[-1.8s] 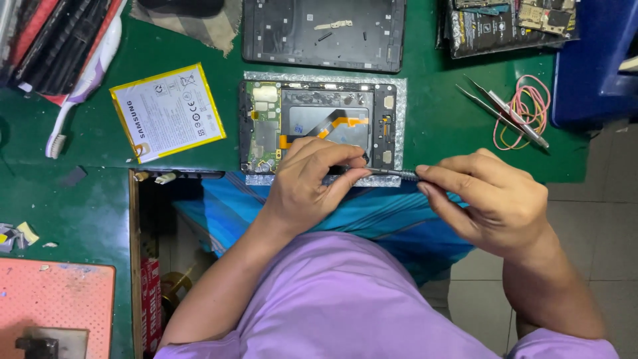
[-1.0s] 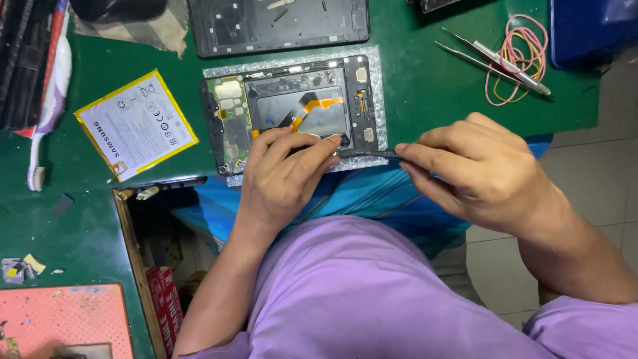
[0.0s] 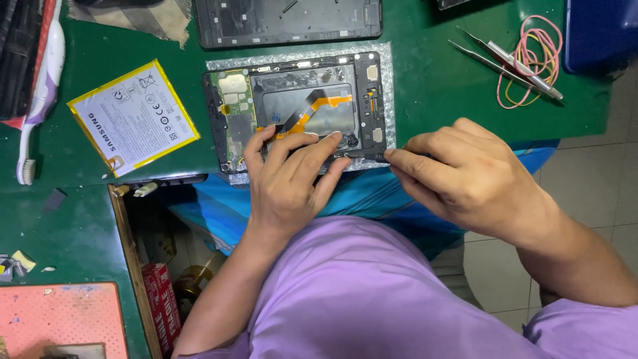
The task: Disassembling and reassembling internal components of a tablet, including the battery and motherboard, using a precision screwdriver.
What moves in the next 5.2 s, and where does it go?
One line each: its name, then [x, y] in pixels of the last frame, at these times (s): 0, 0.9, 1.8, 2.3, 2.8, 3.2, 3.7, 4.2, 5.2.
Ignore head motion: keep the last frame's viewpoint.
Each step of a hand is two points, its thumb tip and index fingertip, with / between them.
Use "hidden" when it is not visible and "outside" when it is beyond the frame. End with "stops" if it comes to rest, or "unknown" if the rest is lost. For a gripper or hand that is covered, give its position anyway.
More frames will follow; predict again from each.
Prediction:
black precision screwdriver: [379, 158] [377, 156] [350, 162] [338, 156] [356, 159] [348, 160] [347, 160] [402, 127] [451, 75]
left hand: [346, 151]/[337, 138] [346, 152]/[341, 154] [333, 159]/[334, 160] [334, 157]/[332, 159] [337, 158]/[334, 159] [337, 157]/[333, 160] [337, 158]/[333, 159] [334, 153]/[329, 151] [317, 18]/[302, 32]
right hand: [396, 166]/[392, 154] [394, 162]/[389, 153] [375, 180]/[363, 173] [384, 170]/[372, 164] [413, 159]/[408, 166] [401, 165]/[395, 169] [397, 163]/[395, 170] [404, 133]/[410, 115] [457, 81]/[461, 70]

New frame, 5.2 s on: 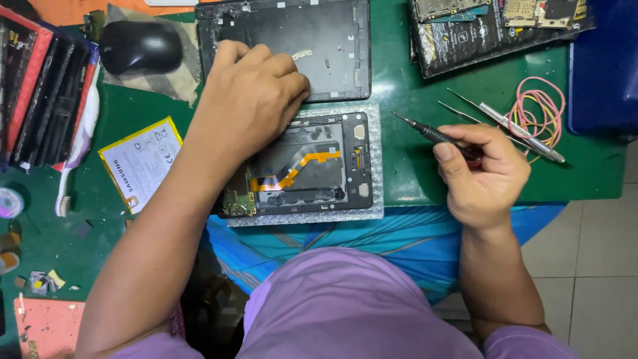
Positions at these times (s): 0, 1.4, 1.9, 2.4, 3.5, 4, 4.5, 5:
black precision screwdriver: [437, 137] [423, 150] [430, 172] [415, 175] [420, 183] [415, 182] [390, 164] [380, 160]
left hand: [306, 82]/[293, 94] [329, 157]/[313, 136] [342, 157]/[329, 128] [346, 161]/[342, 129] [352, 176]/[327, 122] [358, 175]/[337, 124] [339, 180]/[368, 119] [342, 177]/[354, 112]
right hand: [441, 144]/[447, 132] [425, 156]/[431, 145] [434, 178]/[444, 171] [423, 181]/[428, 176] [433, 191]/[434, 178] [430, 190]/[427, 179] [416, 167]/[409, 162] [416, 162]/[396, 159]

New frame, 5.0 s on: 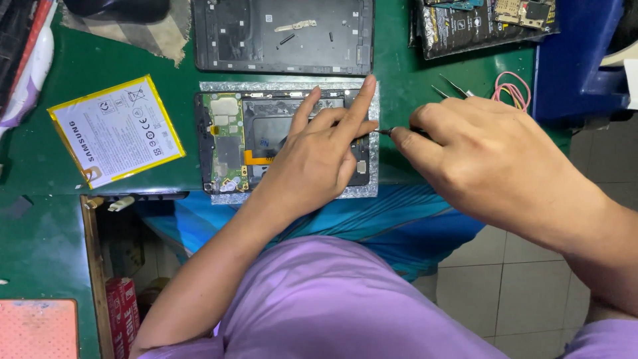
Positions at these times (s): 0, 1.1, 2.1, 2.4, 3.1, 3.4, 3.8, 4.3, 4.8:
black precision screwdriver: [390, 133] [384, 133] [395, 135] [404, 135] [403, 132] [399, 134] [401, 134] [397, 132] [369, 130]
left hand: [342, 154]/[369, 83] [338, 145]/[356, 75] [365, 211]/[349, 144] [375, 212]/[350, 139] [383, 201]/[367, 131] [382, 196]/[364, 135] [381, 200]/[366, 134] [378, 200]/[366, 134] [367, 191]/[347, 136]
right hand: [424, 136]/[406, 132] [409, 135]/[404, 134] [419, 140]/[417, 130] [426, 140]/[423, 131] [426, 141]/[421, 127] [424, 146]/[421, 131] [424, 146]/[422, 133] [418, 142]/[419, 130] [429, 134]/[419, 137]

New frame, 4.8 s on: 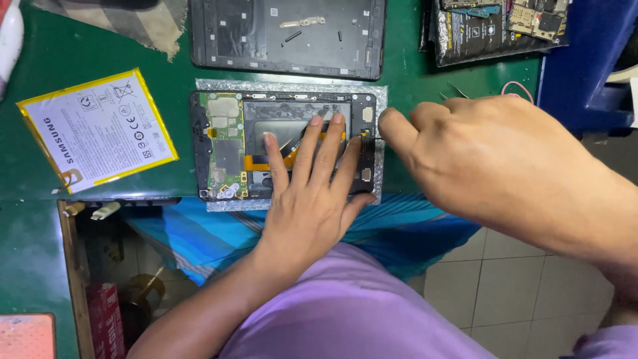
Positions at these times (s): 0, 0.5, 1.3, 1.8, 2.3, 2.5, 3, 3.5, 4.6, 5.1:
black precision screwdriver: [381, 139] [386, 139] [389, 142] [389, 143] [448, 174] [444, 177] [447, 172] [428, 160] [386, 156] [389, 154]
left hand: [373, 199]/[355, 142] [367, 203]/[356, 145] [280, 49]/[276, 48] [278, 38]/[269, 42] [372, 156]/[367, 124] [375, 153]/[375, 122] [386, 152]/[385, 119] [368, 168]/[408, 129] [344, 177]/[378, 118] [367, 190]/[359, 120]
right hand: [444, 145]/[434, 148] [437, 149]/[432, 148] [429, 148]/[427, 149] [427, 153]/[421, 151] [459, 187]/[464, 174] [457, 188]/[462, 178] [470, 184]/[456, 182] [453, 169]/[447, 160] [438, 162]/[422, 162] [436, 161]/[433, 164]

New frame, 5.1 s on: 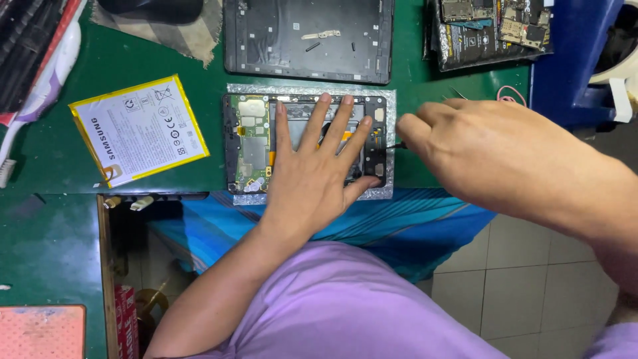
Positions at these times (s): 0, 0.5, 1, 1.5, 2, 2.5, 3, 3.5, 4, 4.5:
black precision screwdriver: [400, 146] [398, 147] [396, 148] [443, 123] [432, 133] [437, 126] [405, 100] [372, 98] [392, 91] [409, 93]
left hand: [379, 182]/[371, 118] [378, 181]/[370, 118] [377, 181]/[370, 118] [371, 200]/[363, 142] [381, 185]/[375, 127] [388, 176]/[370, 104] [385, 180]/[368, 107] stops
right hand: [444, 150]/[441, 153] [447, 147]/[444, 150] [441, 155]/[436, 159] [450, 127]/[456, 120] [436, 135]/[444, 129] [441, 128]/[446, 123] [423, 108]/[416, 93] [411, 99]/[404, 96] [425, 97]/[430, 97] [428, 94]/[452, 103]

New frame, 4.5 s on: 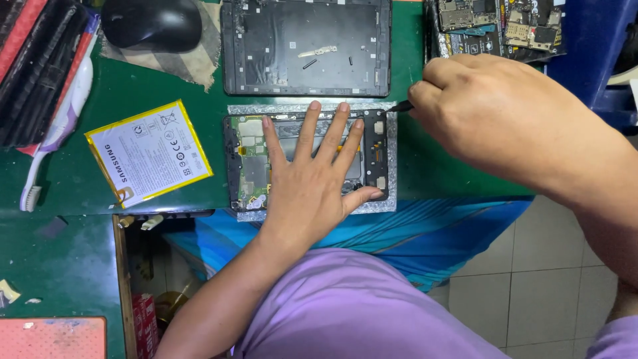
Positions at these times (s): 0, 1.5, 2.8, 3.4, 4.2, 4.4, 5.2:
black precision screwdriver: [403, 107] [393, 108] [402, 174] [388, 170] [394, 199] [392, 198] [411, 183]
left hand: [383, 194]/[361, 121] [382, 194]/[360, 122] [362, 213]/[350, 120] stops
right hand: [422, 107]/[447, 116] [430, 107]/[426, 109] [432, 174]/[418, 169] [430, 179]/[423, 180] [420, 201]/[393, 199] [414, 204]/[393, 198] [419, 193]/[424, 172]

